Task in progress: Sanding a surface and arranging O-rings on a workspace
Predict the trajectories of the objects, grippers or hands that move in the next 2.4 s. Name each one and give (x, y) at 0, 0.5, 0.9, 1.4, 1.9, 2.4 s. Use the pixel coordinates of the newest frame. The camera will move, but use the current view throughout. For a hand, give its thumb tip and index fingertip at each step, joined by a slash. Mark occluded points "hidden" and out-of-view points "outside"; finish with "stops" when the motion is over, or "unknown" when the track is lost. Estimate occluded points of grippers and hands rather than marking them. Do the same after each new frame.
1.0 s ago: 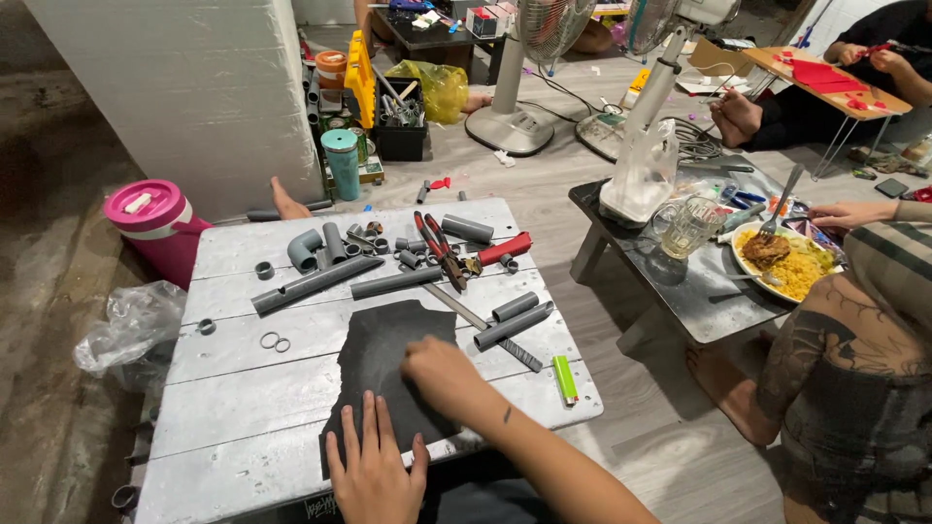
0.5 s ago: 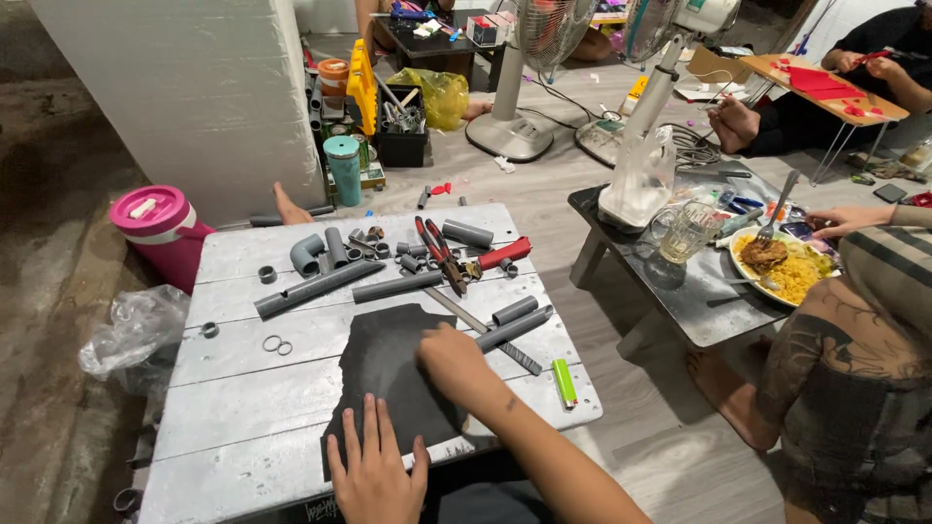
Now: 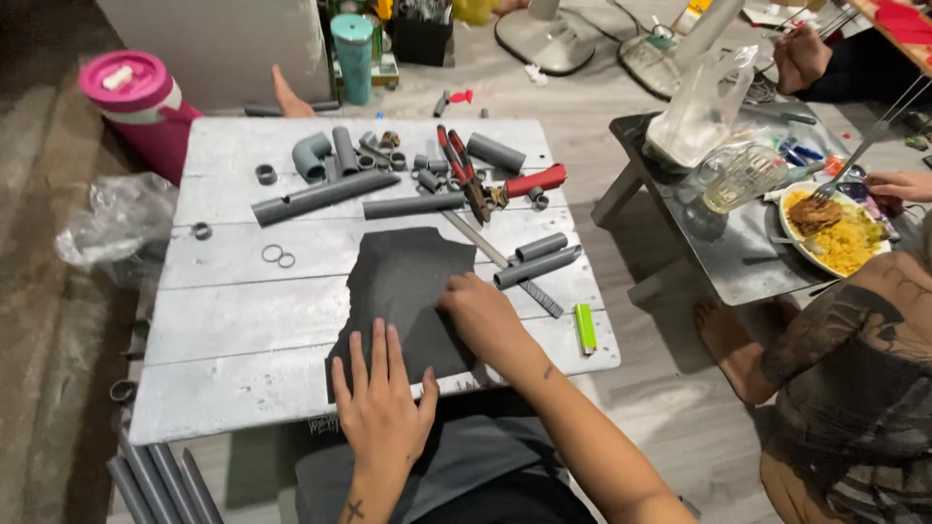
left hand: (427, 371)/(390, 327) (427, 375)/(386, 332) (428, 374)/(388, 331) (428, 372)/(391, 331) (427, 373)/(390, 331) (377, 465)/(358, 468)
right hand: (451, 311)/(447, 316) (422, 304)/(422, 310) (436, 309)/(432, 316) (438, 308)/(440, 317) (462, 313)/(450, 315) (425, 326)/(435, 330)

